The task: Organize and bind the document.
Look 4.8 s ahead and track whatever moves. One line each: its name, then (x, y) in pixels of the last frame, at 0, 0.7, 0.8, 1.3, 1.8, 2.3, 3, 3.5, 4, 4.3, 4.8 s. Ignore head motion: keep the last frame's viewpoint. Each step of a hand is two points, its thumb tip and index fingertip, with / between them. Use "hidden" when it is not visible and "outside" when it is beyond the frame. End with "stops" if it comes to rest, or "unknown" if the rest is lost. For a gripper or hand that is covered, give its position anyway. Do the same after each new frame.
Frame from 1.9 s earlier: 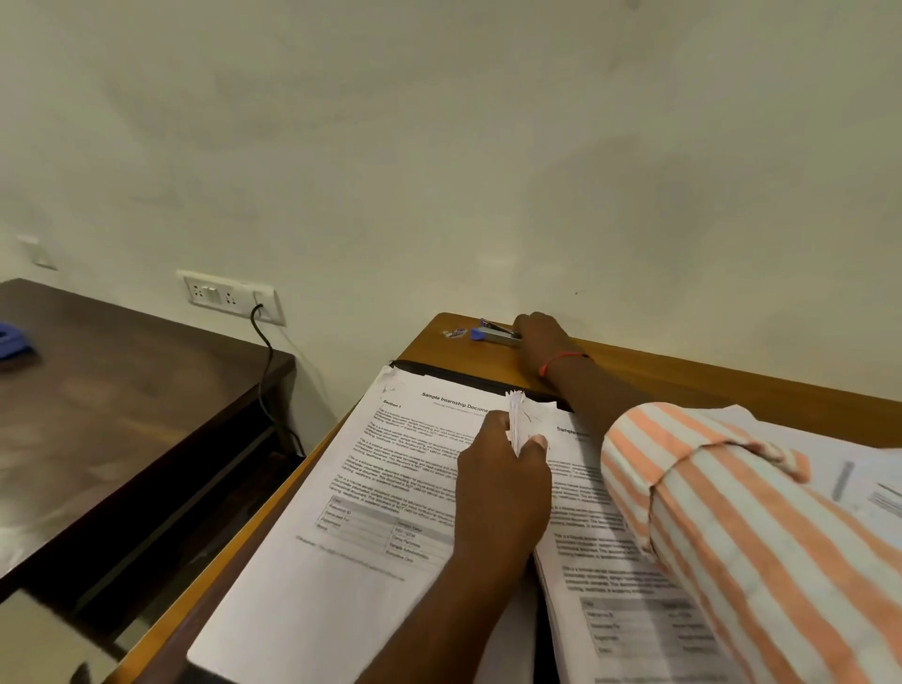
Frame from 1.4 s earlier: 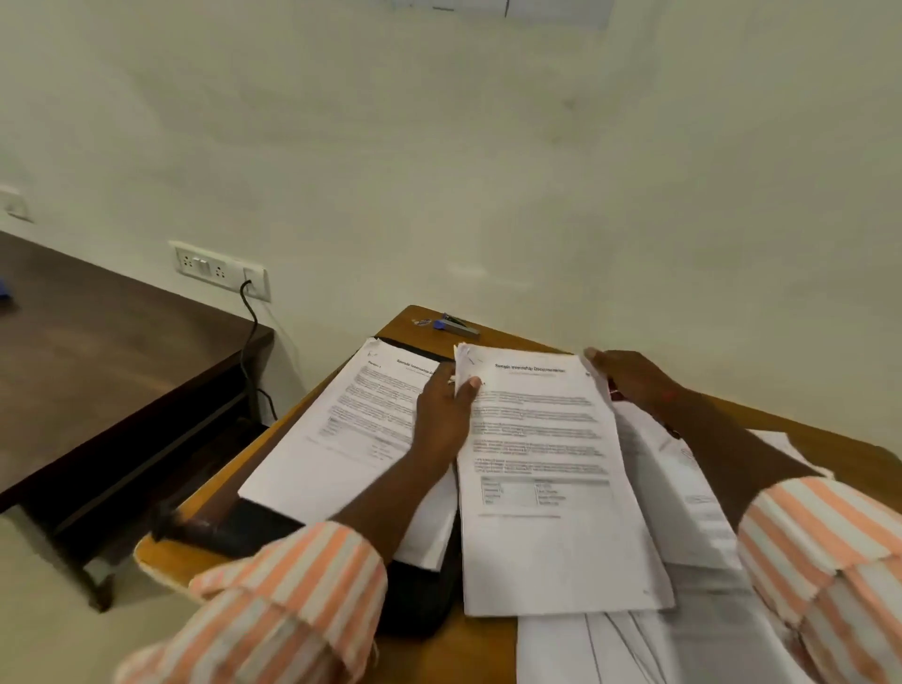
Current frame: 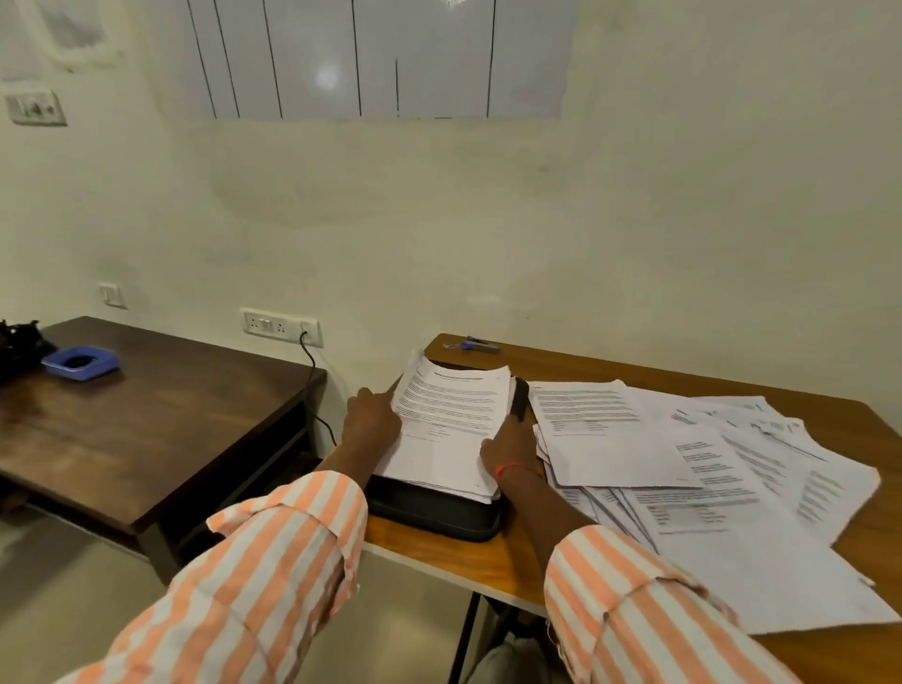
torn title page: (803, 487) (803, 487) (803, 487) (803, 487) (803, 487) (774, 465) (823, 375) (845, 387) (659, 434) (633, 423) (620, 451)
printed sheet: (606, 432) (606, 432) (606, 432) (616, 429) (636, 421) (645, 421) (644, 427) (637, 426) (596, 418) (634, 429) (710, 450)
left hand: (388, 408)/(390, 401) (387, 414)/(387, 406) (394, 407)/(385, 403) (556, 412)/(550, 411) (584, 428)/(561, 395) (645, 464)/(638, 435) (646, 475)/(646, 446) (640, 473)/(643, 446) (639, 435)/(623, 431) (562, 354)/(595, 370) (582, 410)/(581, 403)
right hand: (486, 438)/(497, 424) (497, 433)/(504, 429) (505, 425)/(509, 427) (627, 424)/(669, 425) (661, 430)/(679, 438) (801, 463)/(869, 473) outside (861, 436)/(854, 431) (715, 396)/(706, 404) (697, 397)/(696, 392) (760, 451)/(817, 467)

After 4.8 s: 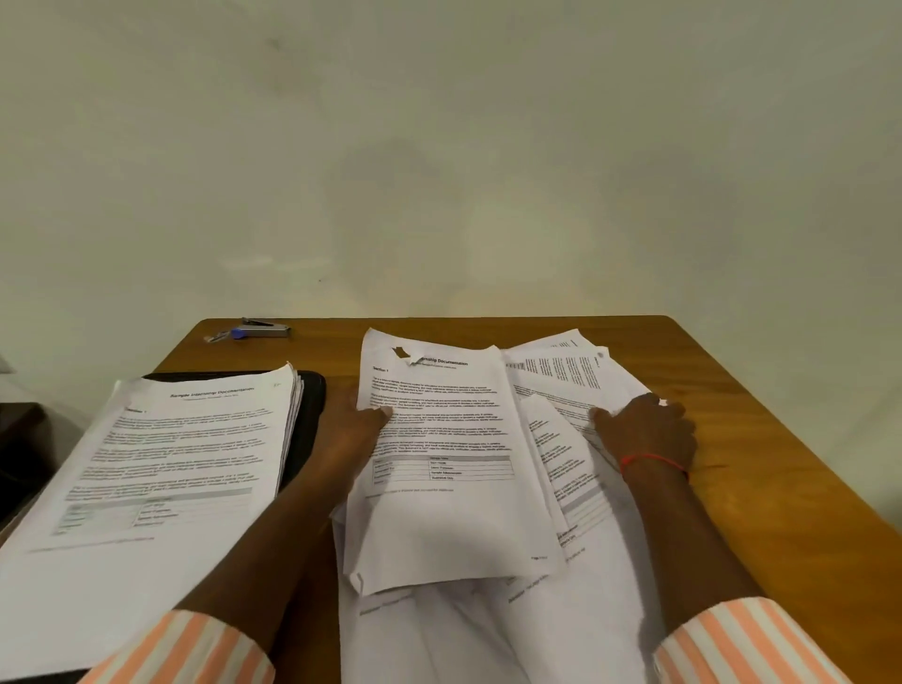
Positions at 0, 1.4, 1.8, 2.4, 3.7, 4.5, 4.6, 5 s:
torn title page: (444, 458) (450, 467) (453, 469) (416, 434) (396, 388) (454, 436) (455, 441) (453, 449)
creased printed sheet: (585, 388) (642, 324) (570, 303) (514, 524) (586, 374) (460, 435) hidden hidden
left hand: (393, 409)/(391, 398) (399, 415)/(399, 401) (404, 414)/(404, 400) (414, 382)/(414, 388) (346, 357)/(336, 351) (399, 378)/(386, 361) (401, 384)/(387, 365) (397, 384)/(388, 369)
right hand: (595, 406)/(647, 408) (708, 366)/(688, 366) (631, 356)/(625, 345) (568, 370)/(567, 373) (655, 377)/(649, 377) (519, 382)/(520, 373) (525, 376)/(517, 378) (515, 385)/(510, 376)

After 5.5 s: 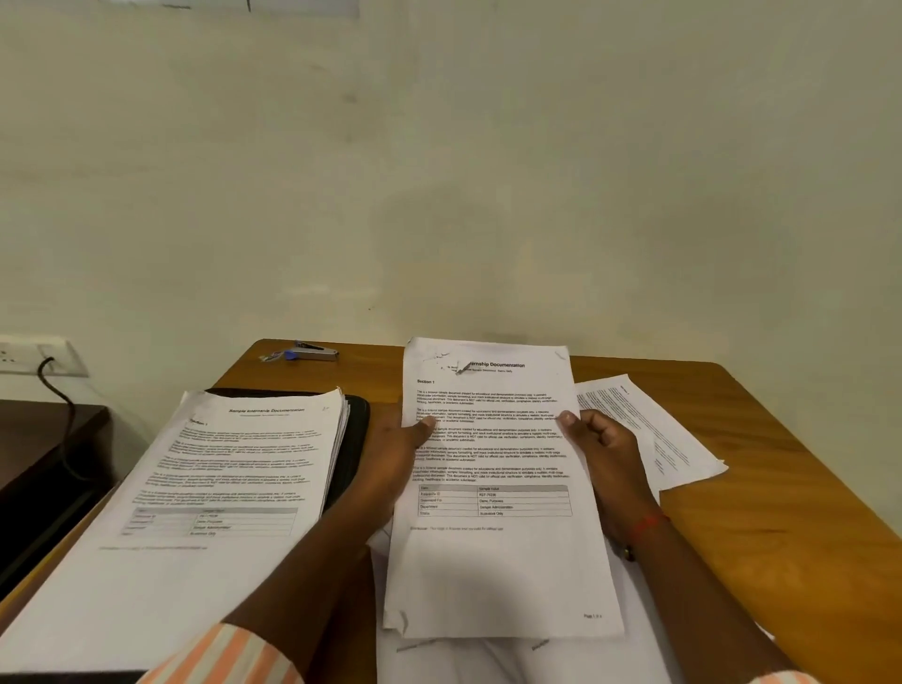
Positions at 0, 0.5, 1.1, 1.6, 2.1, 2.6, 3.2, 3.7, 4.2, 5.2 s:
torn title page: (496, 487) (480, 484) (475, 489) (481, 490) (471, 471) (473, 466) (482, 500) stops
printed sheet: hidden (596, 467) (579, 473) (589, 497) (590, 407) (578, 415) hidden hidden hidden hidden
printed sheet: (651, 426) (651, 426) (651, 426) (651, 426) hidden hidden (621, 416) (618, 416) (630, 386) (644, 366)
left hand: (431, 416)/(437, 407) (422, 416)/(418, 409) (417, 426)/(416, 420) (423, 430)/(421, 425) (409, 416)/(412, 412) (406, 413)/(413, 407) (429, 435)/(430, 430) stops
right hand: (561, 420)/(554, 423) (598, 434)/(616, 453) (553, 452)/(573, 442) (567, 437)/(565, 427) (648, 415)/(647, 413) (625, 415)/(624, 414) (643, 452)/(688, 455) (654, 453)/(702, 457) (678, 418)/(693, 413) (666, 411)/(650, 416)

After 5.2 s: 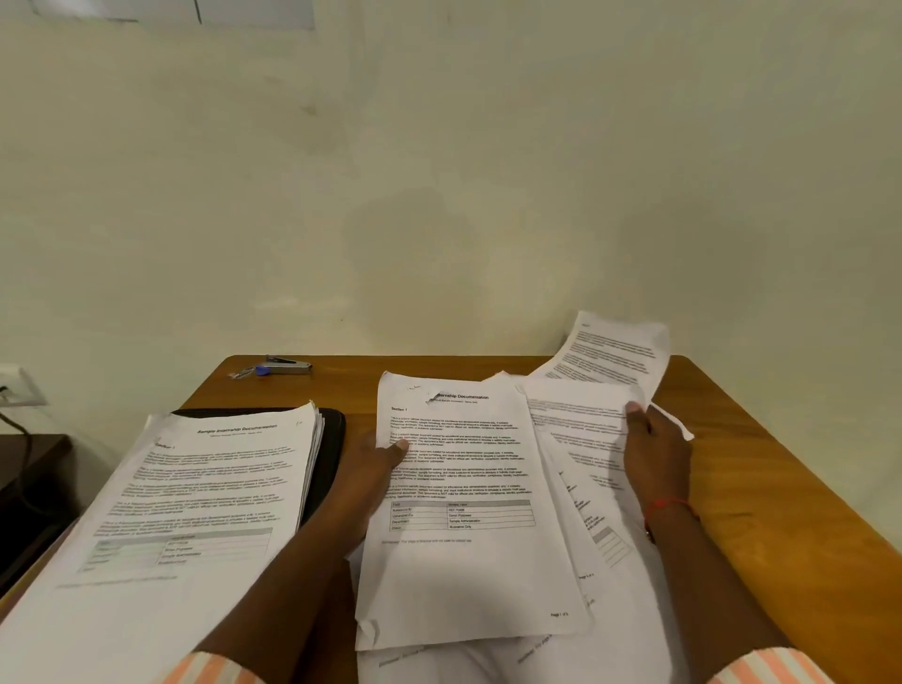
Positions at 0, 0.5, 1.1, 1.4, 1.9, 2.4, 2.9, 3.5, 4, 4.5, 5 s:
torn title page: (462, 505) (462, 507) (465, 502) (461, 505) (382, 408) (400, 455) (330, 392) (473, 482) (474, 488) (491, 483) (494, 480)
creased printed sheet: hidden hidden hidden hidden hidden hidden hidden hidden hidden (395, 398) (413, 381)
printed sheet: (609, 364) (598, 393) (746, 372) (579, 374) (478, 484) (513, 455) (549, 429) (494, 478) hidden hidden hidden
left hand: (406, 445)/(408, 440) (406, 445)/(406, 439) (407, 443)/(410, 437) (408, 443)/(412, 439) (399, 421)/(404, 416) (384, 406)/(386, 393) (244, 402)/(242, 394) (404, 416)/(407, 404) (419, 425)/(405, 405) (402, 411)/(376, 374) (409, 415)/(366, 379)
right hand: (635, 406)/(621, 412) (592, 440)/(611, 426) (754, 427)/(778, 420) (597, 400)/(594, 383) (529, 445)/(526, 421) (569, 430)/(569, 405) (594, 425)/(596, 401) (533, 427)/(528, 420) (533, 415)/(530, 407) (542, 430)/(541, 405) (547, 430)/(546, 405)

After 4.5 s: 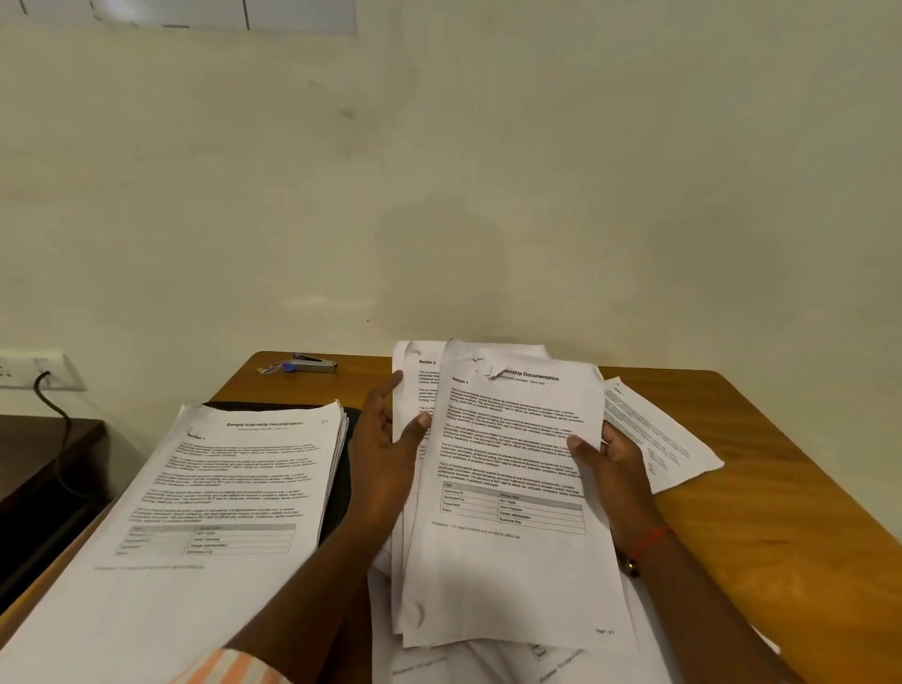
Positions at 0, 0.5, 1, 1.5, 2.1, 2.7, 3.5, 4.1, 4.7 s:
torn title page: (514, 494) (517, 491) (512, 493) (498, 480) (502, 378) (503, 393) (445, 416) (448, 415) (450, 409)
printed sheet: (502, 560) (502, 560) (502, 560) (502, 560) (502, 560) (502, 560) (492, 568) (577, 410) (583, 413)
creased printed sheet: (420, 402) (438, 386) hidden hidden hidden hidden hidden hidden hidden
left hand: (427, 416)/(403, 377) (434, 420)/(393, 382) (437, 415)/(435, 400) (443, 424)/(428, 395) (432, 408)/(417, 379) (441, 414)/(425, 388) (399, 421)/(387, 405) (401, 419)/(389, 404) (403, 414)/(392, 398)
right hand: (567, 442)/(567, 416) (573, 443)/(572, 416) (564, 432)/(569, 416) (561, 429)/(559, 421) (558, 430)/(572, 404) (549, 442)/(551, 416) (534, 497)/(557, 485) (635, 427)/(624, 434) (642, 426)/(629, 425)

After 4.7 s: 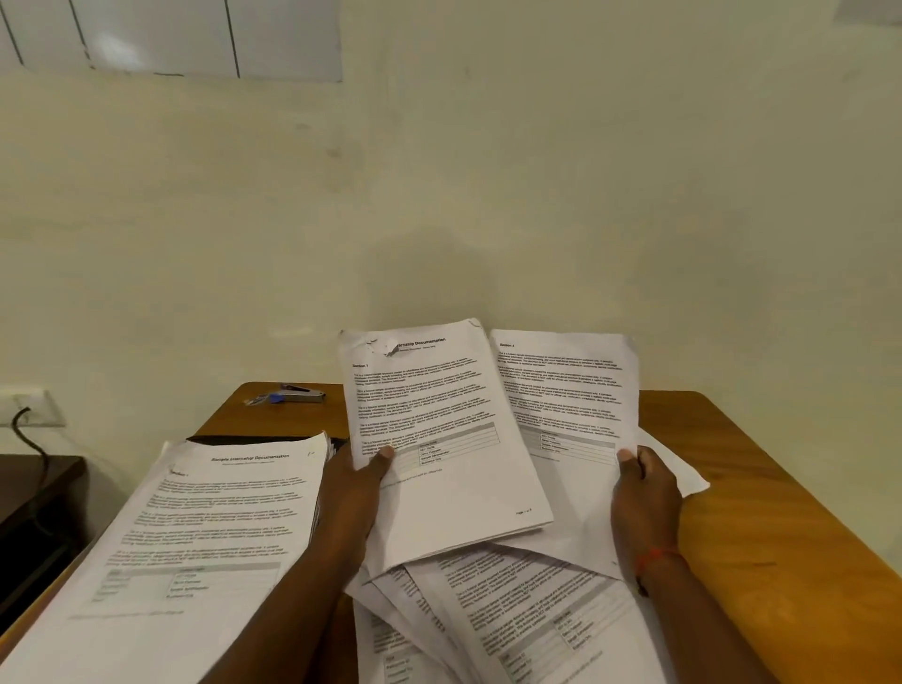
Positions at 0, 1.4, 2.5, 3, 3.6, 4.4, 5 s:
torn title page: (437, 437) (473, 416) (414, 407) (384, 405) (381, 403) (370, 400) (378, 409)
printed sheet: (567, 440) (476, 422) hidden hidden hidden hidden hidden
printed sheet with table: (550, 621) (550, 621) (544, 608) (550, 593) (550, 580) (618, 533) (618, 533)
printed sheet: hidden hidden hidden (438, 550) (438, 550) (465, 536) (483, 497)
left hand: (390, 444)/(379, 429) (425, 448)/(411, 421) (384, 442)/(362, 420) (365, 443)/(338, 429) (363, 442)/(338, 427) (357, 439)/(323, 427) (362, 449)/(342, 439)
right hand: (626, 450)/(614, 449) (518, 475)/(523, 444) (551, 491)/(566, 504) (567, 480)/(570, 479) (566, 490)/(583, 458) (443, 581)/(461, 504) (470, 542)/(479, 513)

